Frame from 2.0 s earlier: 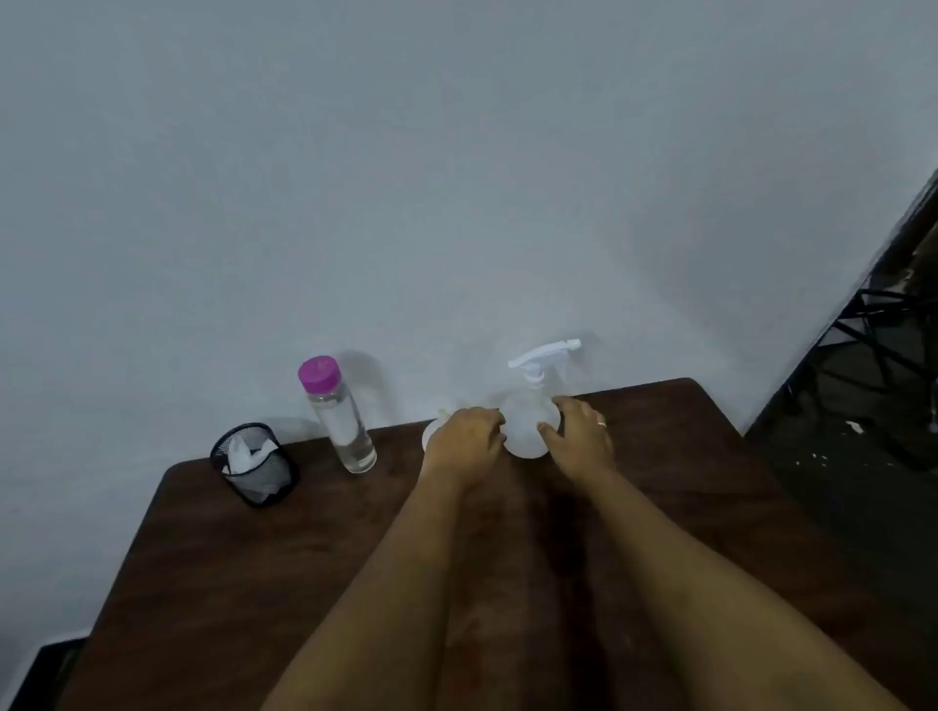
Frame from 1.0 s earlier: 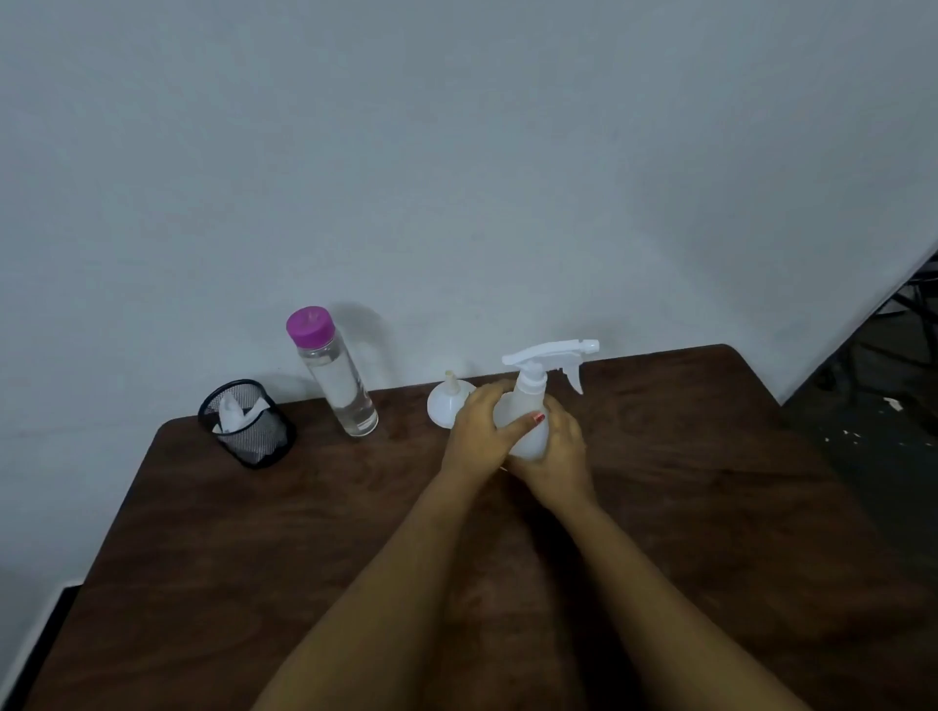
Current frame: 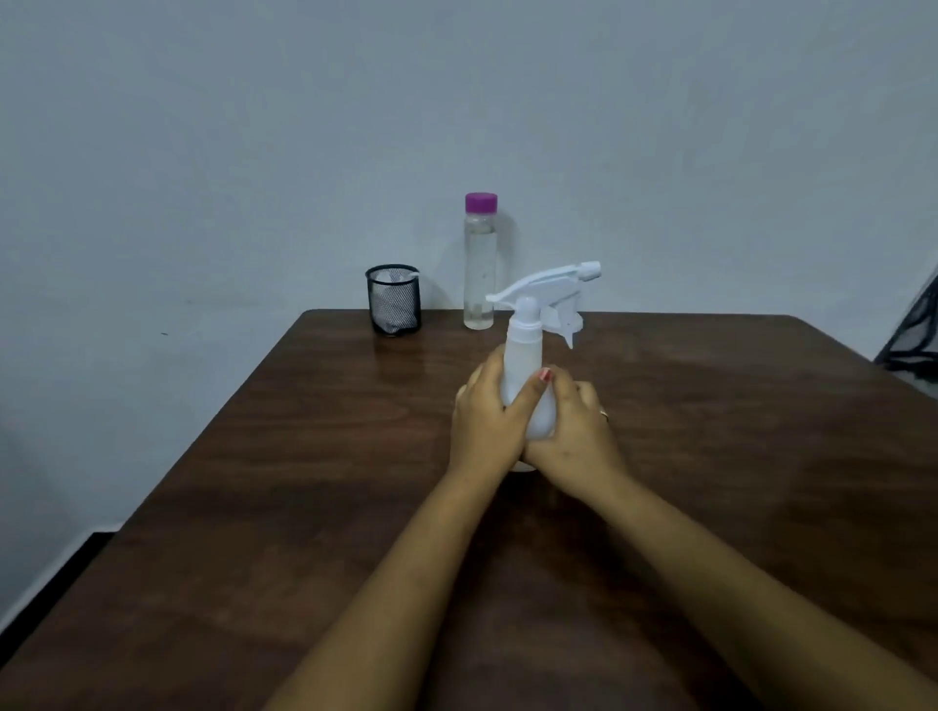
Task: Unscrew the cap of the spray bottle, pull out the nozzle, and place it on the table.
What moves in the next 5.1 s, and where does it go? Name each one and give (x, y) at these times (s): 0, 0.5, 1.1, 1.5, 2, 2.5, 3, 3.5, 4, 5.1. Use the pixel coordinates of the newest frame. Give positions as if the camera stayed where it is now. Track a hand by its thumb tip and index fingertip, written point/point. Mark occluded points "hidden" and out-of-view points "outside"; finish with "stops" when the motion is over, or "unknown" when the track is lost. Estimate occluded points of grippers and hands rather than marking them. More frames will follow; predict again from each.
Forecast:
translucent white spray bottle body: (526, 402) (551, 446) (552, 431) (553, 429) (550, 428) (544, 426) (546, 427) (544, 427) (549, 424) (550, 423)
white trigger nozzle with tube: (544, 290) (597, 342) (598, 313) (616, 319) (600, 314) (601, 323) (607, 324) (608, 323) (646, 278) (845, 295)
left hand: (544, 369)/(526, 350) (572, 400)/(538, 363) (570, 390)/(547, 370) (563, 394)/(548, 365) (564, 387)/(546, 360) (553, 382)/(534, 352) (555, 384)/(539, 355) (552, 383)/(538, 356) (556, 382)/(534, 350) (559, 382)/(527, 350)
right hand: (505, 437)/(535, 369) (548, 394)/(544, 350) (547, 323)/(538, 323) (531, 332)/(546, 327) (575, 323)/(544, 327) (573, 325)/(543, 329) (569, 317)/(541, 333) (555, 319)/(534, 328) (573, 288)/(559, 281) (719, 304)/(697, 270)

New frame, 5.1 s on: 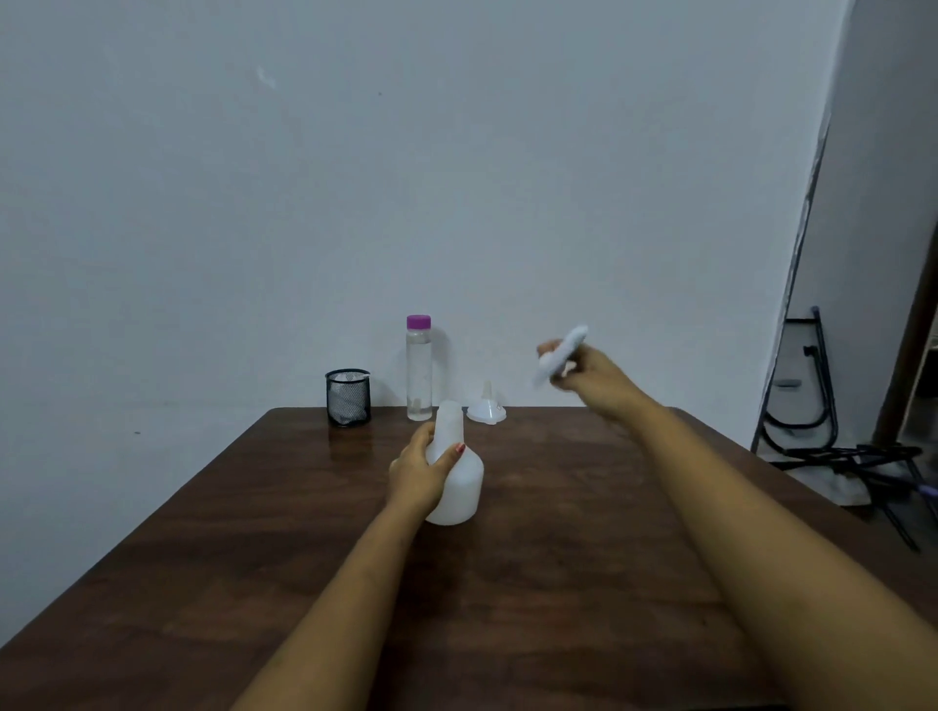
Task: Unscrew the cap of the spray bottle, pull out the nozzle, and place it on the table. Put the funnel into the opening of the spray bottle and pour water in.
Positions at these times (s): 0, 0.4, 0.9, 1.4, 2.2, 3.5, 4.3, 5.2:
translucent white spray bottle body: (454, 475) (457, 474) (458, 473) (437, 464) (433, 439) (466, 473) (477, 474) (493, 431)
white trigger nozzle with tube: (560, 356) (601, 511) (610, 522) (618, 508) stops
white plastic funnel: (487, 409) (487, 409) (487, 409) (487, 409) (480, 407) (487, 347) (501, 371) (501, 371)
left hand: (457, 440)/(438, 421) (457, 439)/(441, 420) (457, 437)/(441, 418) (436, 430)/(419, 413) (444, 415)/(426, 397) (480, 447)/(462, 423) (488, 445)/(462, 427) (436, 379)/(404, 367)
right hand: (552, 378)/(536, 357) (592, 505)/(597, 509) (613, 492)/(614, 501) (540, 445)/(525, 445) (479, 423)/(483, 398) (473, 340)/(471, 360) (462, 423)/(474, 403) (487, 395)/(500, 379)

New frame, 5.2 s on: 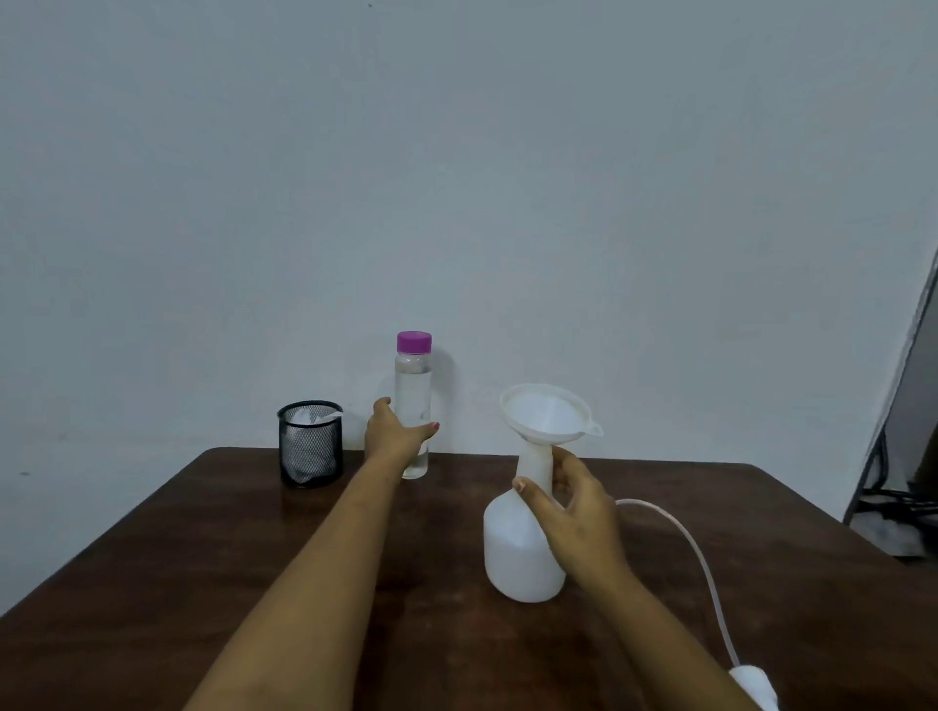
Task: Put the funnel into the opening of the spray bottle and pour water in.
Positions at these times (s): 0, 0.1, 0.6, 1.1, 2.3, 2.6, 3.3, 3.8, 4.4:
translucent white spray bottle body: (525, 537) (523, 537) (528, 547) (521, 629) (561, 710) stops
clear water bottle: (412, 412) (413, 414) (414, 449) (375, 642) outside outside outside outside outside
purple bottle cap: (413, 342) (414, 342) (404, 357) (400, 463) (381, 572) (381, 567) (383, 575) (381, 565) (386, 542)
left hand: (436, 426)/(391, 403) (439, 420)/(400, 404) (432, 438)/(398, 432) (419, 603)/(390, 545) (427, 538)/(398, 434) (474, 512)/(365, 471) (416, 543)/(370, 434) (404, 540)/(367, 408) (492, 520)/(423, 421)
right hand: (516, 475)/(535, 444) (516, 475)/(535, 445) (521, 484)/(535, 464) (516, 551)/(526, 517) (328, 706)/(386, 584) outside/(386, 577) (332, 699)/(393, 574) (328, 700)/(389, 581) outside/(391, 572)

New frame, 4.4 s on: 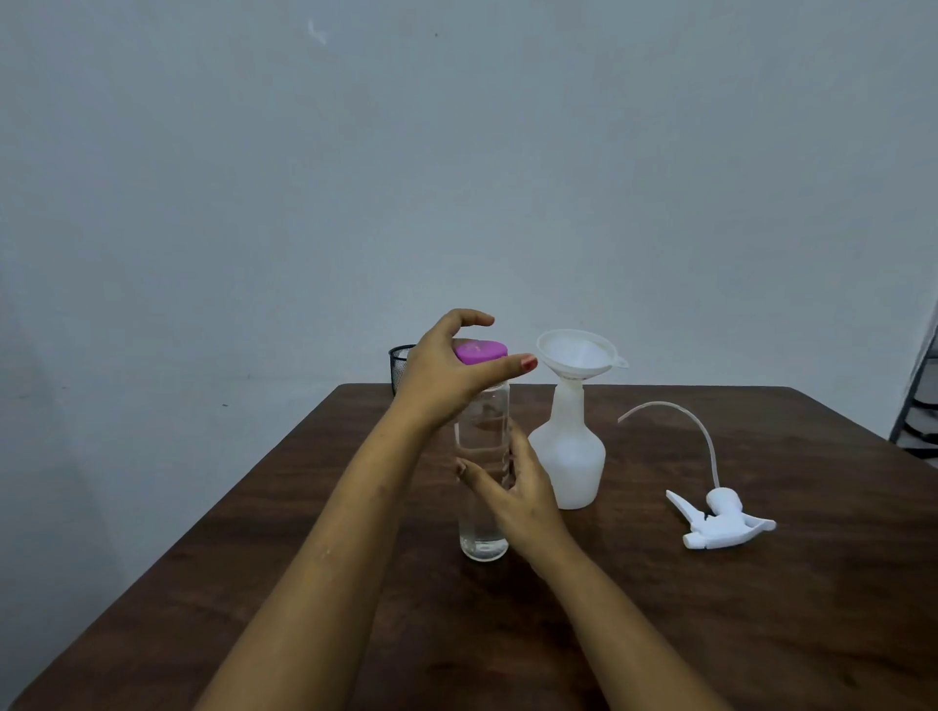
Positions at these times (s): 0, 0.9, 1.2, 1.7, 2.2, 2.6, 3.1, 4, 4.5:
clear water bottle: (484, 466) (484, 456) (485, 454) (484, 453) (512, 449) (679, 390) (675, 374) (698, 353) (700, 352)
purple bottle cap: (481, 352) (451, 346) (369, 478) (364, 576) (370, 567) stops
left hand: (531, 356)/(494, 316) (469, 302)/(424, 312) (419, 475)/(361, 422) (436, 600)/(406, 492) (468, 487)/(451, 413) (593, 409)/(552, 372) (583, 413)/(555, 390) stops
right hand: (450, 460)/(480, 412) (451, 463)/(479, 414) (455, 462)/(485, 414) (453, 461)/(488, 415) (481, 446)/(519, 407) (643, 399)/(672, 349) (665, 401)/(676, 342) (685, 371)/(661, 311) (681, 373)/(661, 310)

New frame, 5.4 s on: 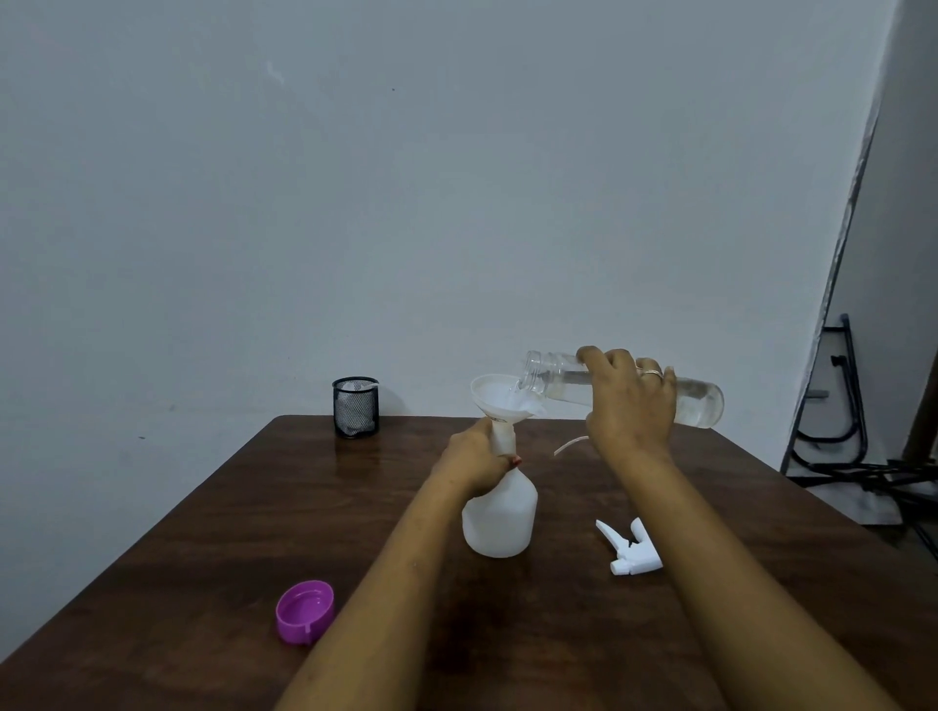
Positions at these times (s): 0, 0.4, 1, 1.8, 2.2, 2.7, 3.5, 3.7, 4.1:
clear water bottle: (623, 388) (624, 386) (625, 385) (627, 378) (628, 377) (626, 371) (623, 363) (623, 359) (618, 354)
right hand: (609, 407)/(589, 352) (608, 408)/(589, 350) (608, 403)/(589, 347) (616, 393)/(590, 344) (613, 396)/(588, 343) (607, 397)/(586, 339) (612, 387)/(582, 337) (609, 381)/(581, 333) (609, 386)/(577, 342)

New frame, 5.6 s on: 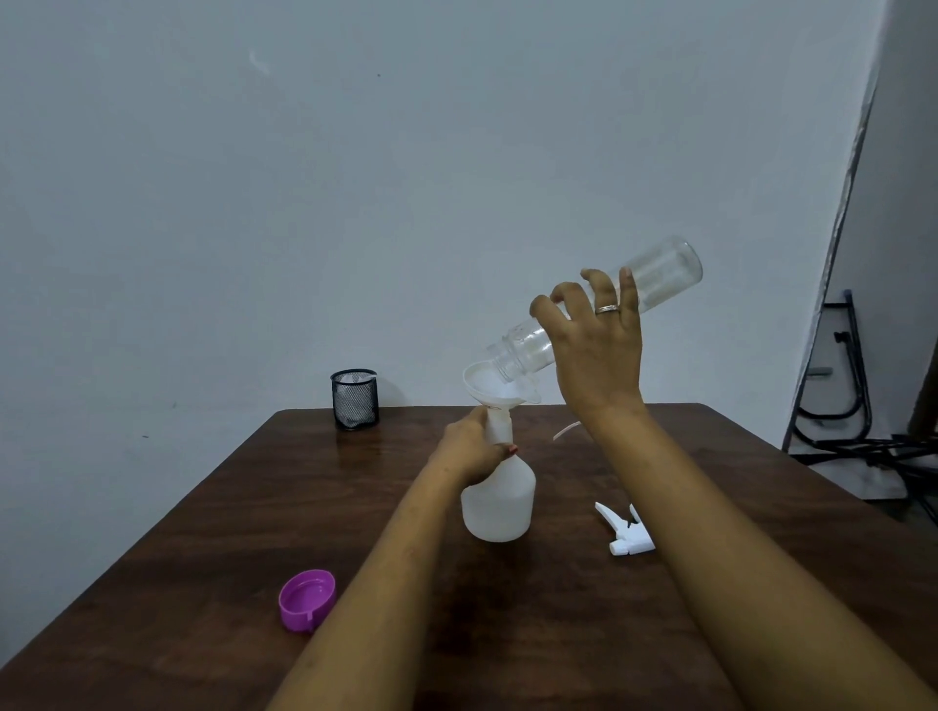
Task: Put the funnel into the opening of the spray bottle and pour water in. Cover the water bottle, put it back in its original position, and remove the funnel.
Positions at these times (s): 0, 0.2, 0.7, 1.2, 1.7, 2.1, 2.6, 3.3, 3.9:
clear water bottle: (595, 306) (601, 323) (611, 350) (488, 404) (396, 492) (392, 499) (410, 485) (402, 496) (439, 482)
purple bottle cap: (306, 600) (306, 600) (306, 600) (299, 607) (291, 416) (383, 392) (352, 404) (381, 387) (407, 371)
left hand: (517, 442)/(491, 410) (517, 444)/(490, 411) (498, 464)/(473, 435) (343, 607)/(332, 571) (301, 396)/(274, 410) (411, 390)/(384, 360) (383, 380)/(349, 420) (417, 401)/(390, 379) (331, 367)/(347, 381)
right hand: (588, 331)/(553, 312) (595, 361)/(563, 326) (602, 364)/(577, 314) (441, 394)/(481, 347) (356, 504)/(387, 445) (349, 496)/(384, 430) (383, 502)/(403, 438) (361, 494)/(382, 433) (403, 467)/(426, 413)

